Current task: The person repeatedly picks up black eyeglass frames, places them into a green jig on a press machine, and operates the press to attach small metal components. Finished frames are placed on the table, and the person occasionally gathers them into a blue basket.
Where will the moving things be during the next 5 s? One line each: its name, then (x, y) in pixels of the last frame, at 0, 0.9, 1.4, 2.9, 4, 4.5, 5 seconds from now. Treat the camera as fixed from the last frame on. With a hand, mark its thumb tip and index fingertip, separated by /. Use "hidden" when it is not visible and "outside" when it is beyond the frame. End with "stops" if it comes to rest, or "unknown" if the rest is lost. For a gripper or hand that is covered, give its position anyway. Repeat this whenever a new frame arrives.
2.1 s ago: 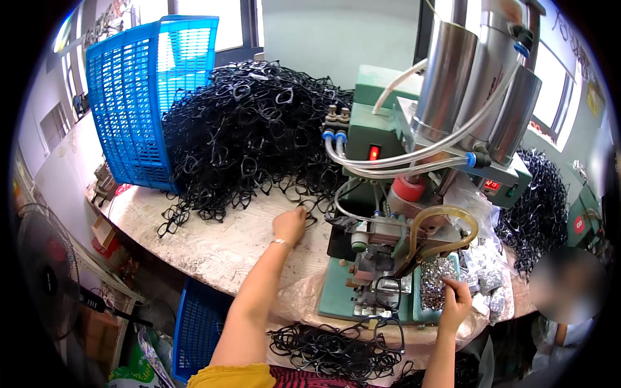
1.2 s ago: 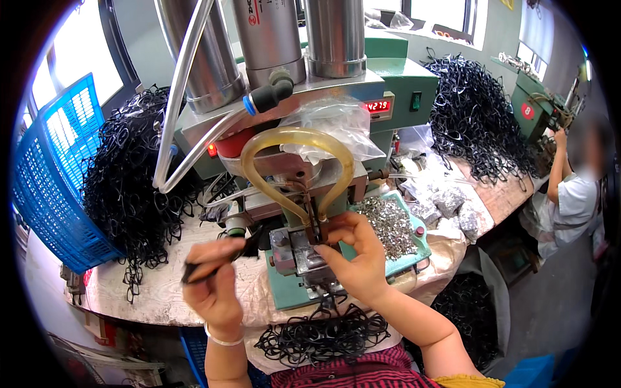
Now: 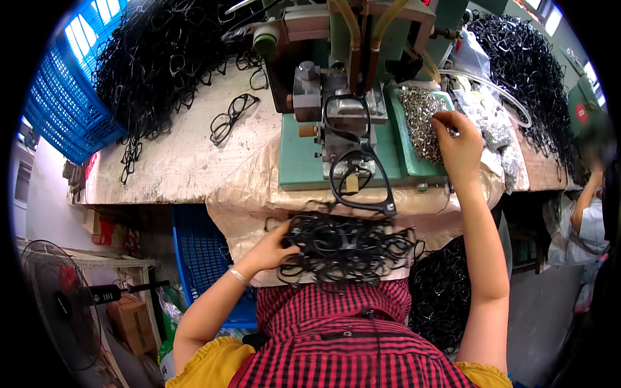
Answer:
large heap of black eyeglass frames: (165, 63) (165, 63) (165, 63) (184, 41) (166, 45) (185, 35) (182, 43)
black eyeglass frame: (234, 118) (234, 118) (251, 93) hidden hidden hidden hidden
left hand: (302, 249)/(293, 223) (341, 242)/(335, 245) (267, 31)/(271, 38) (136, 106)/(131, 99) (203, 64)/(192, 54) (139, 154)/(127, 153) (188, 119)/(180, 117)
right hand: (437, 122)/(439, 117) (389, 105)/(397, 87) (361, 100)/(376, 76) (211, 55)/(202, 65) (234, 8)/outside (128, 71)/(120, 68) (173, 11)/(172, 11)

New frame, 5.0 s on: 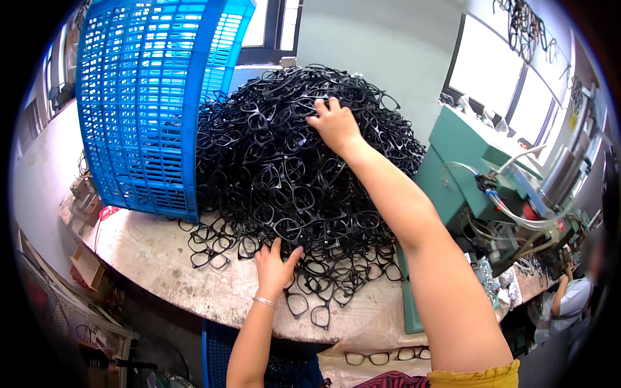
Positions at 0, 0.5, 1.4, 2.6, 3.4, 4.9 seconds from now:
large heap of black eyeglass frames: (306, 165) (309, 171) (348, 178) stops
black eyeglass frame: hidden hidden hidden (516, 294) (520, 314) (520, 314)
black eyeglass frame: hidden hidden hidden hidden (204, 253) (476, 315)
left hand: (295, 252)/(273, 240) (261, 271)/(244, 264) (464, 339)/(442, 300) (470, 321)/(484, 312) (200, 261)/(203, 248) (475, 315)/(485, 310)
right hand: (313, 122)/(306, 119) (380, 175)/(374, 159) (427, 337)/(437, 336) (480, 283)/(481, 281) (485, 283)/(485, 278) (476, 286)/(479, 277)

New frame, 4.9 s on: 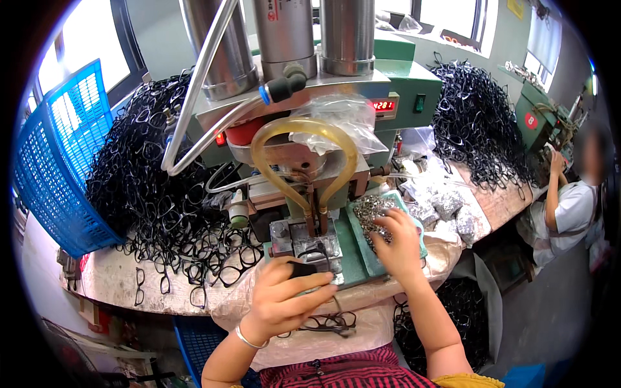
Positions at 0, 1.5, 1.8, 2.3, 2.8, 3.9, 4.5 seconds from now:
black eyeglass frame: (140, 286) (159, 279) (206, 256) (283, 316) (325, 285) stops
black eyeglass frame: (163, 276) (163, 276) (163, 276) (163, 276) hidden (187, 272) (217, 240)
left hand: (316, 294)/(326, 288) (145, 271)/(151, 271) (201, 257)/(203, 251) (294, 283)/(296, 285) (321, 299)/(327, 289) (183, 266)/(187, 259) (232, 245)/(233, 240)
right hand: (372, 236)/(374, 223) (380, 249)/(379, 243) (329, 238)/(338, 220) (360, 240)/(364, 218) (372, 228)/(370, 221) (370, 245)/(366, 239) (325, 248)/(333, 220)

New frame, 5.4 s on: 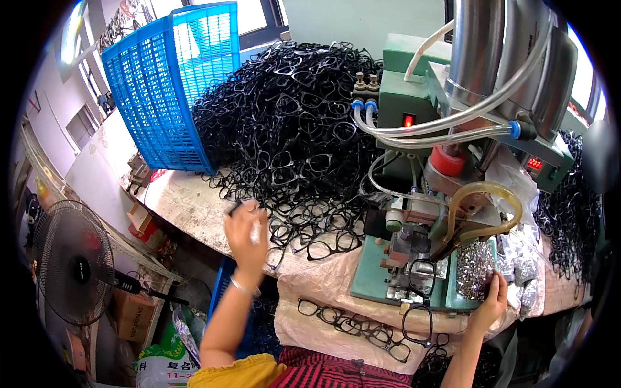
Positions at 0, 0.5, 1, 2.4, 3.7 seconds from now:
black eyeglass frame: hidden (225, 204) (310, 229) (417, 301) (417, 301)
left hand: (269, 223)/(269, 218) (227, 207)/(229, 206) (314, 228)/(315, 216) (320, 262)/(316, 252) (331, 226)/(340, 223)
right hand: (494, 276)/(492, 269) (487, 289)/(490, 283) (438, 257)/(446, 246) (482, 268)/(485, 264) (432, 255)/(449, 236)

